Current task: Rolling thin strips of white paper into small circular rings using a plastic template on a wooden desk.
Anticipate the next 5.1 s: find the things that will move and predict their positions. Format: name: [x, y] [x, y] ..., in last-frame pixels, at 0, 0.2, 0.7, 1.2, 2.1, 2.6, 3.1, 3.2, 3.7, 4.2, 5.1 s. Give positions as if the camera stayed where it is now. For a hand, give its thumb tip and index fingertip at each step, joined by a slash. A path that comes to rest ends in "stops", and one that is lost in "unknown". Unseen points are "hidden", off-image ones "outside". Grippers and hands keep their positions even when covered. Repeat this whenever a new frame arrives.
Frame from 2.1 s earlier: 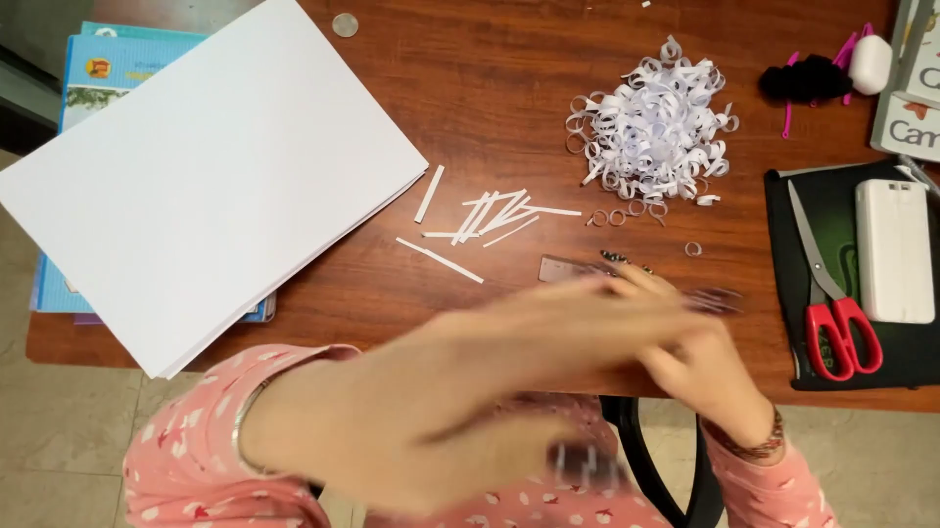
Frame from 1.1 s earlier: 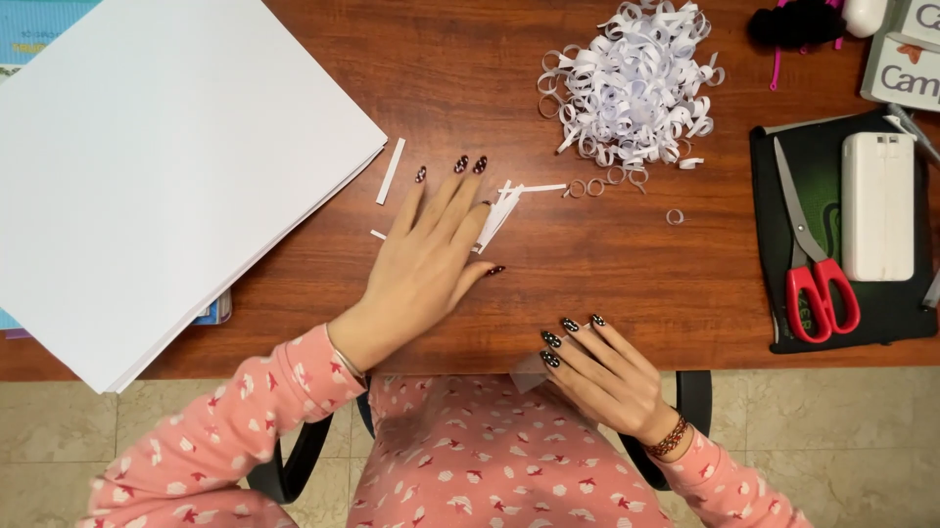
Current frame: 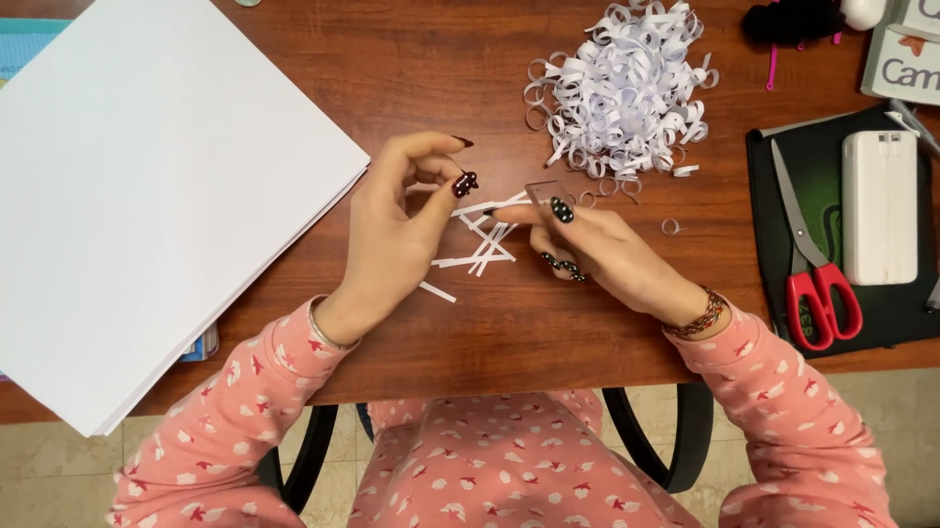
clear plastic ruler template: [548, 202] [545, 198] [575, 175] [572, 170] [565, 176] [566, 173] [534, 197] [528, 194] [579, 157] [564, 174] [557, 184]
thin white paper strip: hidden hidden hidden hidden [503, 212] [505, 189] [503, 192] [502, 195] [526, 175] [522, 188] [530, 191]
left hand: [455, 188]/[457, 148] [468, 185]/[463, 139] [492, 237]/[477, 179] [471, 218]/[459, 208] [488, 245]/[480, 210] [463, 201]/[461, 197] [469, 208]/[475, 192] [471, 212]/[477, 193] [472, 208]/[471, 161] [479, 218]/[485, 211] [494, 236]/[497, 229]
right hand: [555, 215]/[502, 217] [559, 194]/[494, 187] [592, 175]/[531, 159] [591, 170]/[529, 165] [582, 177]/[524, 178] [581, 172]/[522, 171] [548, 212]/[508, 169] [544, 208]/[501, 183] [598, 177]/[547, 154] [579, 192]/[534, 164] [571, 200]/[545, 155]

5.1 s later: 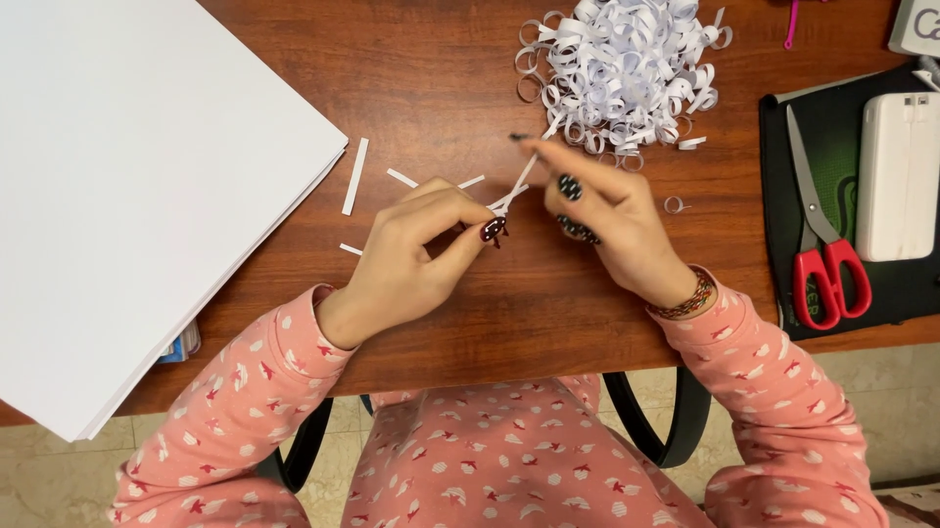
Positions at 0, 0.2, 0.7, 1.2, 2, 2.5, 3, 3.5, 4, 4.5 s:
clear plastic ruler template: [551, 172] [540, 185] [516, 218] [508, 213] [531, 189] [519, 212] [512, 216] [514, 222] [565, 210] [672, 94]
thin white paper strip: [521, 180] [503, 199] [503, 209] [495, 190] [509, 187] [502, 197] [499, 203] [494, 207] [518, 228] hidden
left hand: [482, 231]/[485, 223] [475, 220]/[483, 213] [476, 220]/[484, 215] [474, 211]/[484, 207] [478, 222]/[487, 217] [477, 219]/[487, 212] [481, 220]/[488, 216] [480, 218]/[488, 213] [501, 248]/[508, 258] [479, 242]/[474, 182]
right hand: [566, 191]/[538, 138] [588, 164]/[551, 115] [532, 234]/[504, 188] [526, 227]/[496, 169] [544, 211]/[520, 161] [533, 214]/[508, 161] [530, 221]/[498, 168] [527, 232]/[491, 180] [531, 238]/[527, 219] [655, 116]/[669, 61]

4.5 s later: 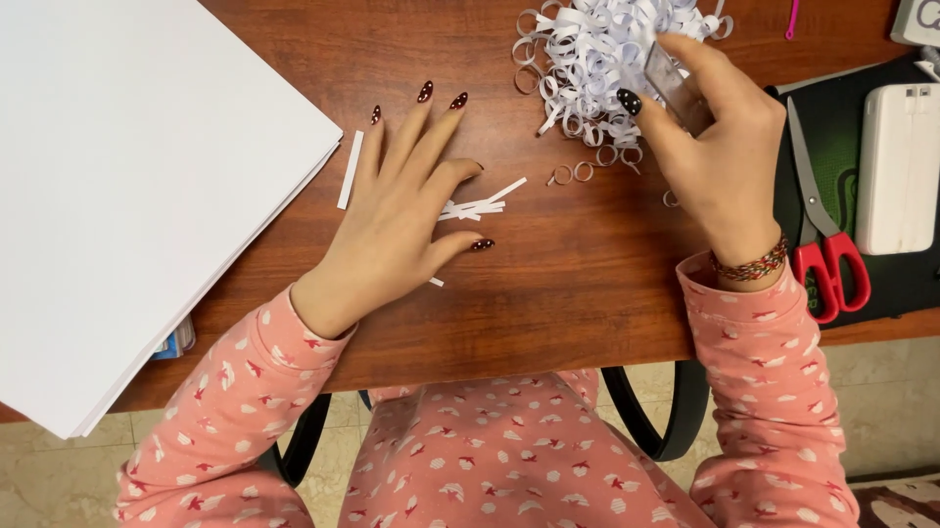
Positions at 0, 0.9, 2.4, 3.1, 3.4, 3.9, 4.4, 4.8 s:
clear plastic ruler template: [673, 85] [554, 203] [586, 178] [513, 207] [511, 214] [531, 185] [575, 134] [538, 173]
thin white paper strip: [504, 192] [488, 185] [539, 193] [493, 205] [495, 206] [489, 182] [511, 206] [510, 183]
left hand: [476, 237]/[470, 176] [454, 196]/[452, 185] [480, 223]/[489, 226] [484, 223]/[494, 211] [478, 221]/[490, 217] [470, 202]/[487, 204] [483, 227]/[497, 228] [483, 229]/[495, 228]
right hand: [655, 108]/[669, 51] [539, 225]/[520, 181] [564, 199]/[557, 188] [535, 223]/[498, 184] [521, 237]/[489, 189] [558, 194]/[528, 134] [593, 153]/[563, 105] [546, 190]/[524, 140]

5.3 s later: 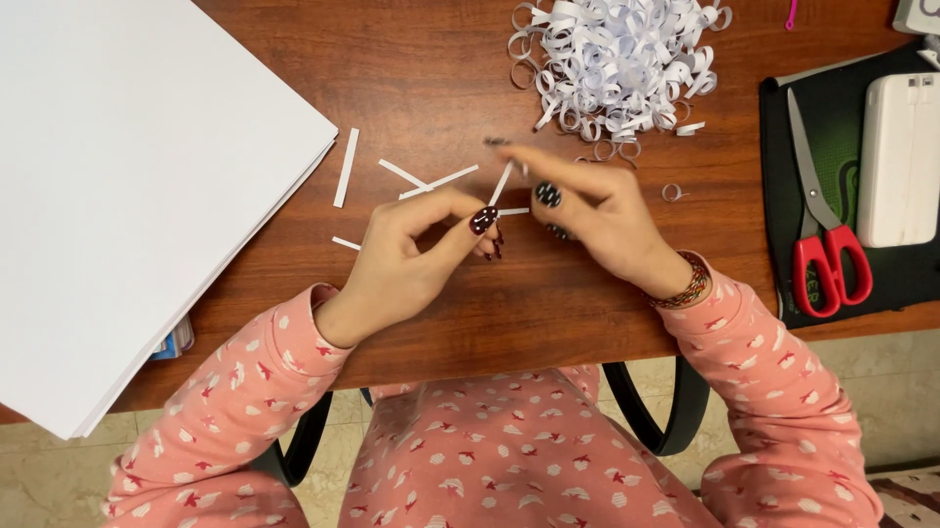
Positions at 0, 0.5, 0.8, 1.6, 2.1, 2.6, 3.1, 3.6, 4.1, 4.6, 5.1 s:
clear plastic ruler template: [530, 177] [559, 203] [618, 124] [648, 130] [616, 163] [599, 179] [512, 235] [551, 169] [551, 176] [539, 184] [536, 190]
thin white paper strip: [501, 183] [515, 222] [575, 132] hidden hidden hidden hidden hidden hidden hidden hidden
thin white paper strip: hidden hidden hidden [414, 262] [411, 283] [431, 307] [509, 172] [529, 170] [532, 180] [529, 180] [523, 183]
left hand: [480, 222]/[491, 226] [493, 241]/[497, 261] [475, 221]/[484, 221] [439, 355]/[417, 295] [393, 321]/[376, 292] [395, 301]/[385, 295] [463, 173]/[469, 181] [501, 184]/[504, 185] [509, 198]/[513, 193] [504, 194]/[508, 189] [504, 205]/[507, 200]
right hand: [539, 197]/[513, 148] [529, 231]/[530, 210] [590, 137]/[601, 124] [632, 134]/[641, 124] [600, 158]/[608, 145] [582, 174]/[586, 156] [531, 260]/[498, 183] [566, 189]/[525, 142] [571, 197]/[523, 149] [560, 204]/[514, 159] [551, 210]/[517, 164]

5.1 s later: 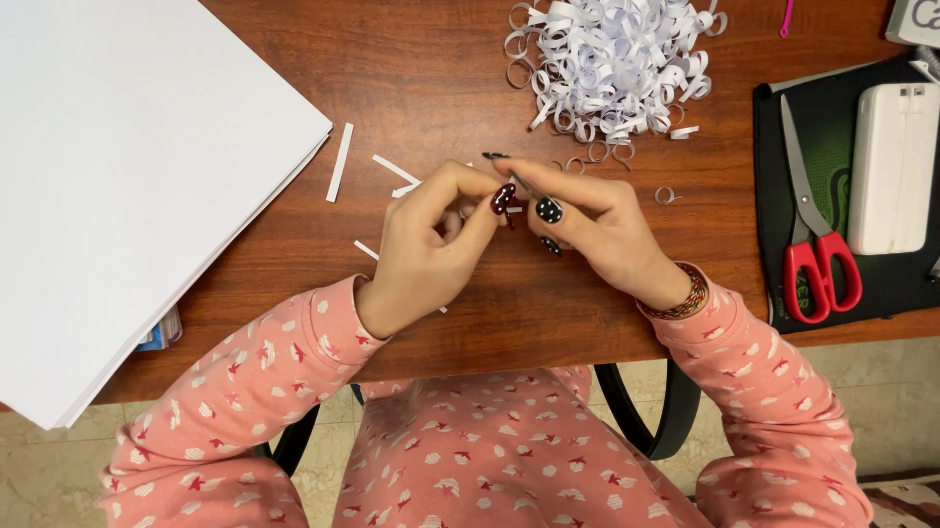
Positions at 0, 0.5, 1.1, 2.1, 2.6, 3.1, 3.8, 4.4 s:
clear plastic ruler template: [526, 189] [531, 188] [539, 178] [584, 134] [589, 124] [585, 186] [659, 110] [626, 152]
thin white paper strip: [513, 182] [506, 176] [502, 171] [515, 188] [515, 196] [533, 194] hidden hidden
long thin white paper strip: [369, 251] [369, 251] [369, 251] [369, 251] [369, 251] [369, 251] [380, 265] [411, 291]
left hand: [493, 203]/[497, 198] [488, 188]/[486, 189] [487, 192]/[489, 190] [493, 208]/[493, 206] [496, 213]/[493, 213] [511, 219]/[511, 217] [462, 336]/[472, 310] [446, 385]/[442, 337]
right hand: [540, 209]/[508, 162] [537, 218]/[510, 152] [545, 209]/[520, 140] [593, 154]/[574, 82] [605, 141]/[569, 92] [545, 206]/[549, 188] [645, 120]/[651, 67] [619, 162]/[608, 119]

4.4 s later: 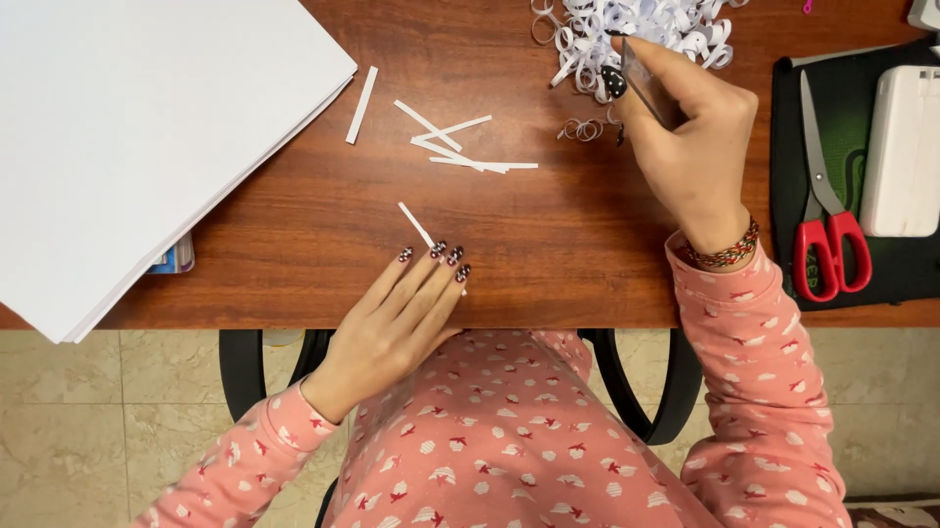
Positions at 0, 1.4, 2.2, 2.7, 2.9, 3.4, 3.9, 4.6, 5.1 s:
clear plastic ruler template: [648, 85] [593, 121] [574, 104] [542, 127] [582, 88] [547, 131] [551, 122] [542, 126] [549, 134]
long thin white paper strip: [423, 235] [526, 170] [558, 93] [533, 118] [550, 97] [531, 128] [531, 110] [528, 118] [534, 121]
left hand: [452, 325]/[452, 272] [528, 154]/[544, 36] [508, 132]/[518, 122] [506, 125]/[515, 113] [512, 133]/[516, 123] [511, 127]/[515, 122] [507, 122]/[512, 116] [509, 134]/[515, 128] [509, 137]/[515, 128]
right hand: [640, 98]/[633, 48] [556, 145]/[550, 122] [584, 107]/[535, 83] [553, 149]/[525, 110] [589, 100]/[568, 56] [565, 125]/[539, 78] [561, 142]/[531, 82] [559, 130]/[534, 80] [552, 153]/[526, 107]

